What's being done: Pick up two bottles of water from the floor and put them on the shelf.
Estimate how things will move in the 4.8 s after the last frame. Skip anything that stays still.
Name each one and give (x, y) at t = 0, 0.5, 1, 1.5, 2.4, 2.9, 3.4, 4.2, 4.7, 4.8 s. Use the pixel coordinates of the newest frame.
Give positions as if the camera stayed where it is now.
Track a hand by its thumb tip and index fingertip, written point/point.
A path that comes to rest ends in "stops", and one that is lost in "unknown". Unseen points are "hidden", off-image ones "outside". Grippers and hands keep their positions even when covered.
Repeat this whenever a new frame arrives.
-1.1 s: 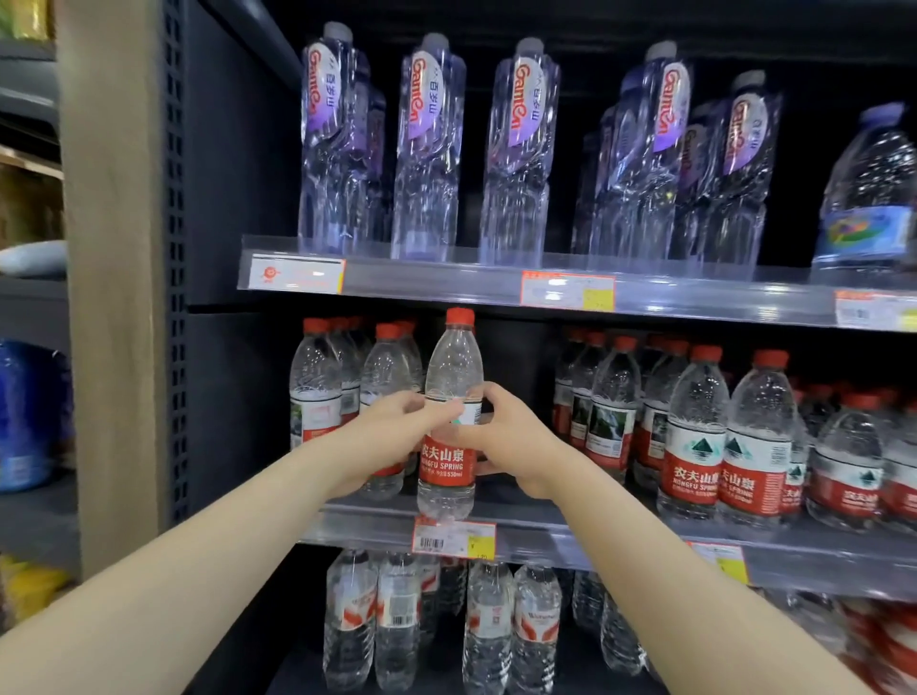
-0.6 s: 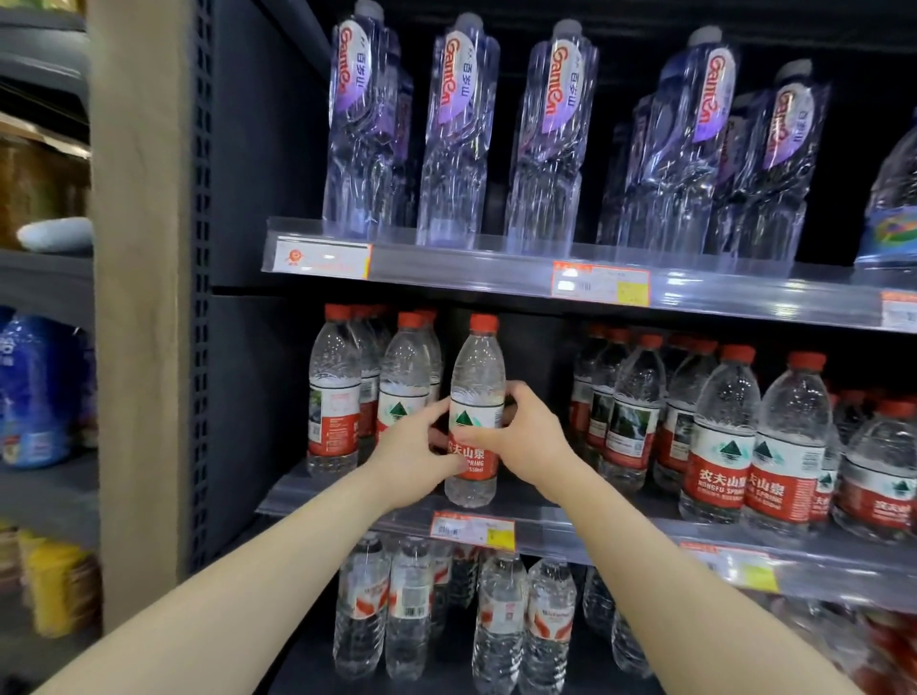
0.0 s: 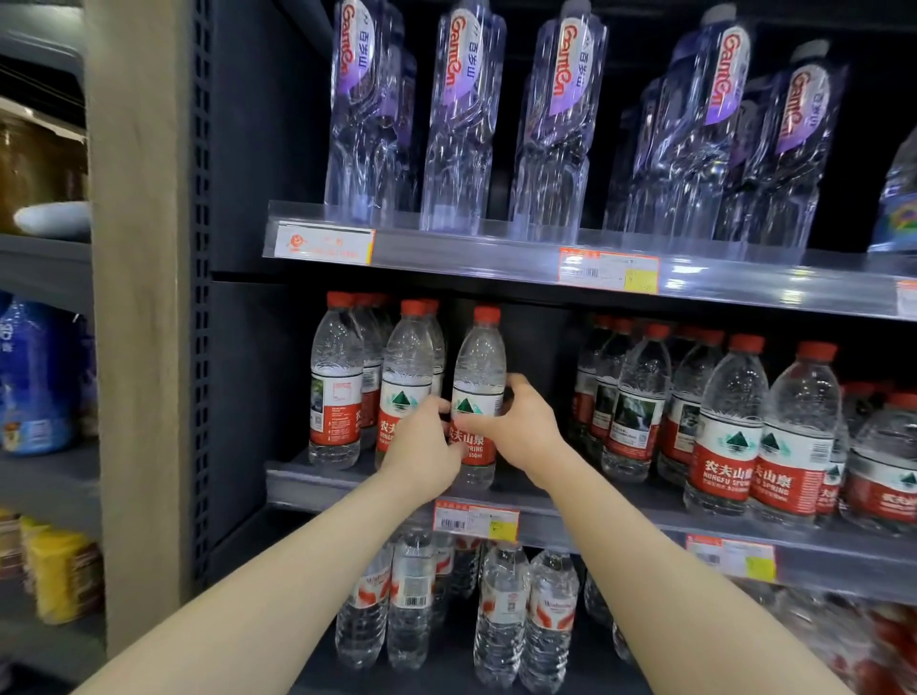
left hand: (463, 437)/(454, 400) (482, 454)/(460, 405) (480, 452)/(455, 414) (396, 421)/(376, 408) (401, 443)/(400, 416) (319, 413)/(294, 388) (345, 442)/(311, 409) (331, 439)/(321, 417) (335, 445)/(321, 421) (338, 444)/(322, 413)
right hand: (456, 416)/(485, 381) (464, 432)/(490, 386) (476, 440)/(489, 401) (469, 425)/(470, 420) (411, 427)/(425, 424) (351, 431)/(358, 414) (334, 445)/(342, 417) (332, 428)/(358, 425) (353, 432)/(364, 431) (347, 435)/(363, 428)

